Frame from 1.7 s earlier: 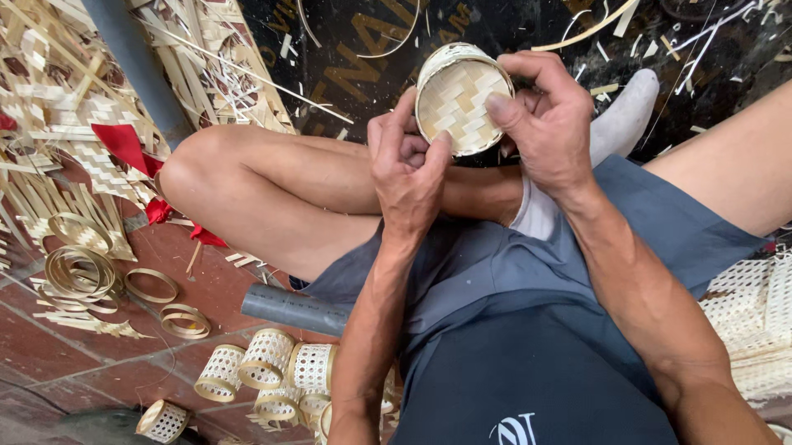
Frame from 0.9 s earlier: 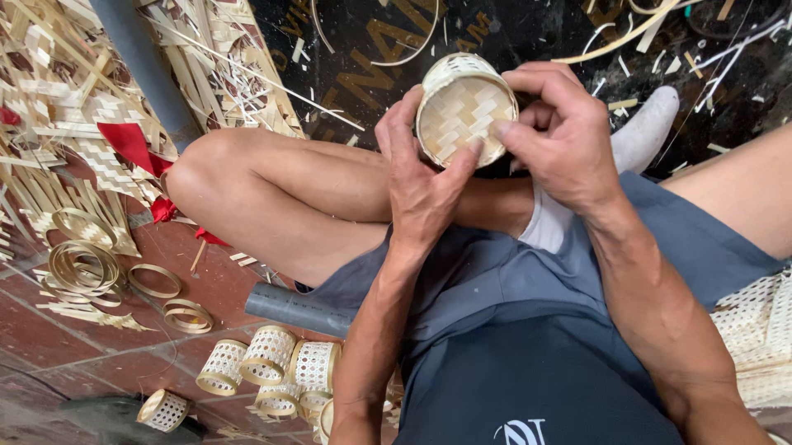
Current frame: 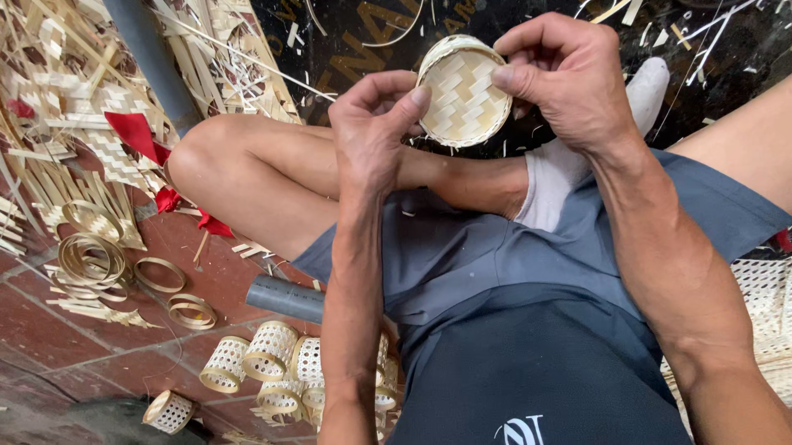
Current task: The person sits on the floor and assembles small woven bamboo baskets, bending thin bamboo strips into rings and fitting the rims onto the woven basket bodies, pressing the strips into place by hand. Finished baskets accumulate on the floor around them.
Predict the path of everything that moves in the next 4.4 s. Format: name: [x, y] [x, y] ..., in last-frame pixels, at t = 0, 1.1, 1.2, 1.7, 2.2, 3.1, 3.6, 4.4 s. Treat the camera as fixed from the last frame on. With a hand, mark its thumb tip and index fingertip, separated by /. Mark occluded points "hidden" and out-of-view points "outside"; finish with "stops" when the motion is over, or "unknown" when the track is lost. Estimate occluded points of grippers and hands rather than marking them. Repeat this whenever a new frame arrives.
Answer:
small woven bamboo basket: [463, 91] [475, 103] [470, 103] [464, 93] [477, 131] [477, 93] [487, 67] [487, 67]
thin bamboo rim strip: [613, 11] [613, 11] [613, 11] [613, 11] [613, 11] outside [639, 28] [548, 200]
left hand: [423, 90]/[418, 79] [428, 101]/[422, 94] [428, 102]/[421, 94] [442, 128]/[421, 113] [453, 125]/[447, 115] [413, 110]/[408, 101] [408, 116]/[406, 92] [399, 251]/[410, 243]
right hand: [493, 72]/[498, 51] [497, 73]/[501, 58] [497, 73]/[501, 59] [499, 117]/[507, 58] [491, 108]/[486, 94] [565, 43]/[570, 33] unknown

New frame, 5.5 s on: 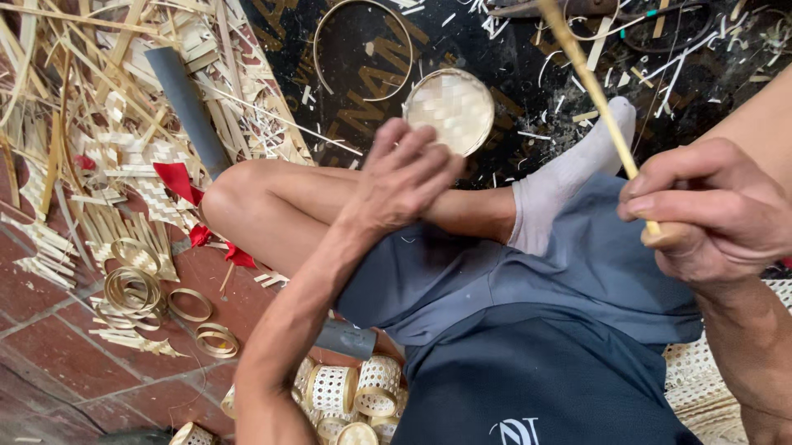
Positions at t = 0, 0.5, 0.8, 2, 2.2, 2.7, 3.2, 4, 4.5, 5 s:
small woven bamboo basket: [449, 112] [449, 112] [449, 112] [449, 113] [448, 113] [444, 111] [440, 105] [439, 104] [438, 103] [422, 192]
thin bamboo rim strip: [599, 99] [537, 181] [519, 175] [450, 84] [449, 85] [446, 87] [443, 82] [442, 78] [441, 81] [425, 163]
left hand: [444, 175]/[453, 157] [387, 192]/[385, 160] [373, 235]/[383, 215] [445, 170]/[445, 158] [437, 172]/[444, 160] [433, 179]/[445, 162] [431, 186]/[433, 171] [432, 188]/[442, 163] [433, 188]/[443, 160] [422, 258]/[434, 233]
right hand: [655, 237]/[638, 201] [700, 165]/[652, 173] [683, 124]/[636, 139] [492, 181]/[484, 168] [487, 179]/[481, 166] [490, 176]/[479, 161] [477, 171]/[469, 150] [481, 154]/[478, 145] [479, 157]/[485, 151] [470, 242]/[467, 223]

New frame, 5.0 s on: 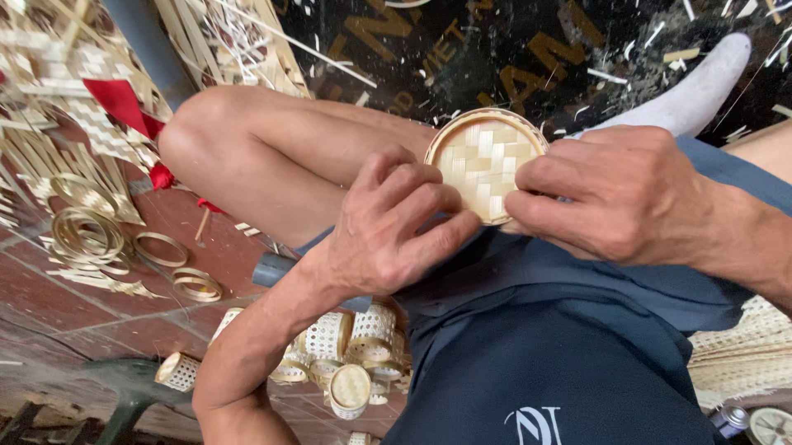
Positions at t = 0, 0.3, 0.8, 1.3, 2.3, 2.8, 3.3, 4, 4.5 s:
small woven bamboo basket: [486, 164] [487, 168] [495, 175] [520, 143] [538, 34] [546, 37] [559, 15] [536, 10] [525, 73]
thin bamboo rim strip: [486, 115] [488, 122] [497, 125] [528, 94] hidden hidden hidden hidden hidden
left hand: [454, 234]/[478, 209] [453, 232]/[484, 219] [439, 240]/[457, 213] [448, 151]/[444, 88] [539, 109]/[563, 76] [503, 102]/[483, 25] [519, 36]/[501, 2] [527, 97]/[529, 54] [495, 47]/[480, 3]
right hand: [518, 219]/[520, 196] [512, 219]/[529, 205] [530, 226]/[538, 203] [621, 203]/[653, 137] [711, 1]/outside outside outside [556, 30]/outside [559, 15]/outside

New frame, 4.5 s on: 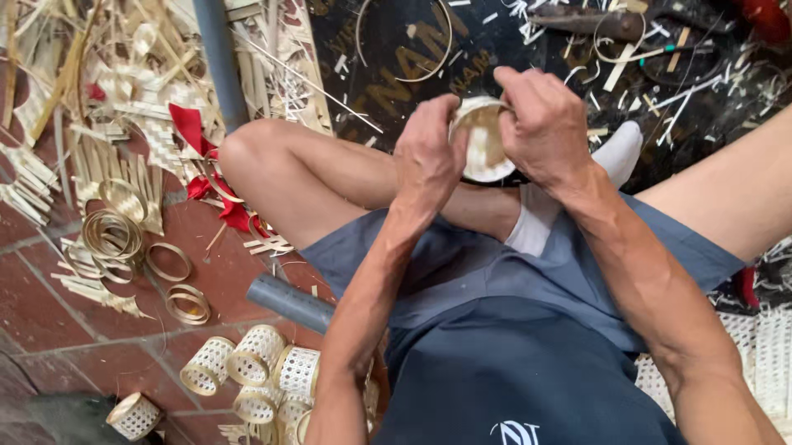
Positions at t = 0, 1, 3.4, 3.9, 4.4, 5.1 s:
small woven bamboo basket: [484, 140] [485, 129] [490, 132] [476, 114] [492, 123] [500, 122]
long gray plastic pipe: [220, 59] [220, 59] [220, 59] [213, 74] [521, 17] [569, 167]
left hand: [464, 122]/[454, 94] [468, 101]/[474, 93] [456, 125]/[452, 135] [452, 135]/[447, 140] [465, 112]/[456, 129] [469, 116]/[459, 135]
right hand: [505, 106]/[495, 71] [517, 105]/[508, 95] unknown

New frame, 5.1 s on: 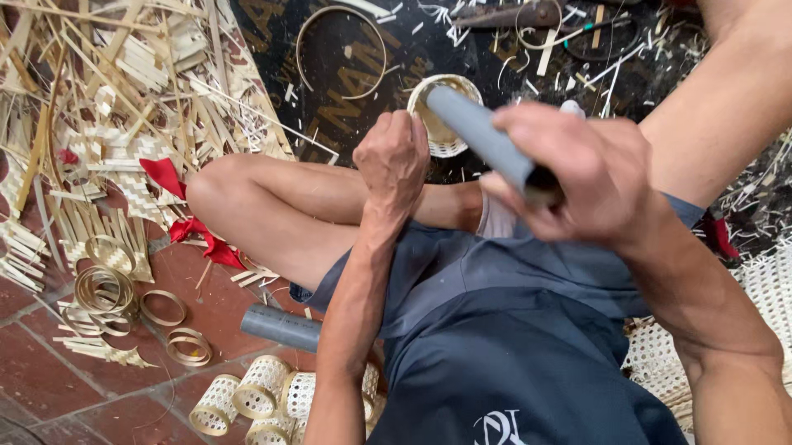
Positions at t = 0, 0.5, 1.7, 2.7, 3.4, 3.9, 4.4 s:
small woven bamboo basket: [444, 115] [445, 108] [449, 103] [453, 107] [422, 124] [421, 216] [421, 144]
long gray plastic pipe: [490, 141] [488, 152] [477, 119] [478, 130] [580, 159] [517, 107] [578, 53]
left hand: [414, 114]/[408, 134] [414, 110]/[409, 127] [425, 109]/[420, 126] [429, 109]/[422, 125] [390, 122]/[382, 142] [381, 197]/[366, 210] [389, 145]/[380, 159]
right hand: [474, 171]/[514, 118] [474, 186]/[483, 116] [472, 146]/[487, 105] [475, 152]/[482, 91] [589, 145]/[637, 96] [577, 140]/[588, 123] [567, 146]/[587, 123]

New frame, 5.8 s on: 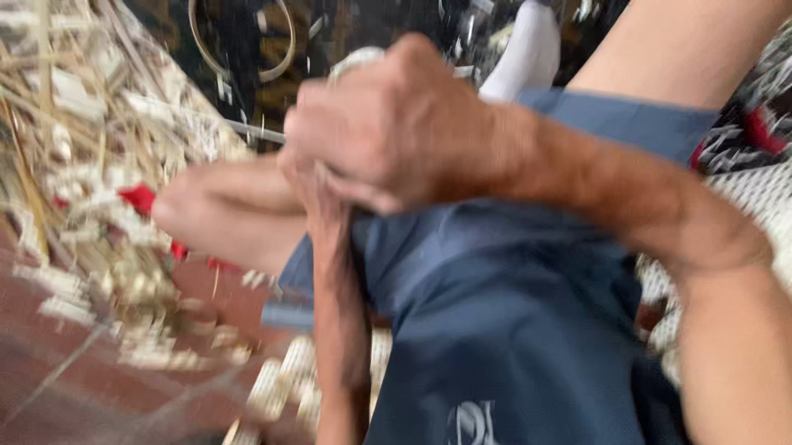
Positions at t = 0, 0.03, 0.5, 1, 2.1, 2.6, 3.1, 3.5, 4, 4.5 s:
small woven bamboo basket: [359, 64] [355, 64] [372, 109] [342, 106] [355, 82] [350, 95] [360, 110] [357, 91] [366, 94] [371, 106]
long gray plastic pipe: hidden hidden hidden [531, 84] hidden hidden hidden outside stops
left hand: [335, 139]/[339, 142] [334, 137]/[337, 140] [318, 132]/[327, 137] [310, 130]/[306, 126] [370, 153]/[363, 127] [368, 159]/[364, 142] [359, 172]/[359, 147] [357, 165]/[359, 147] [364, 163]/[362, 156] [370, 151]/[356, 145]
right hand: [276, 182]/[269, 157] [278, 176]/[270, 151] [538, 121]/[551, 113] [564, 125]/[573, 134] unknown

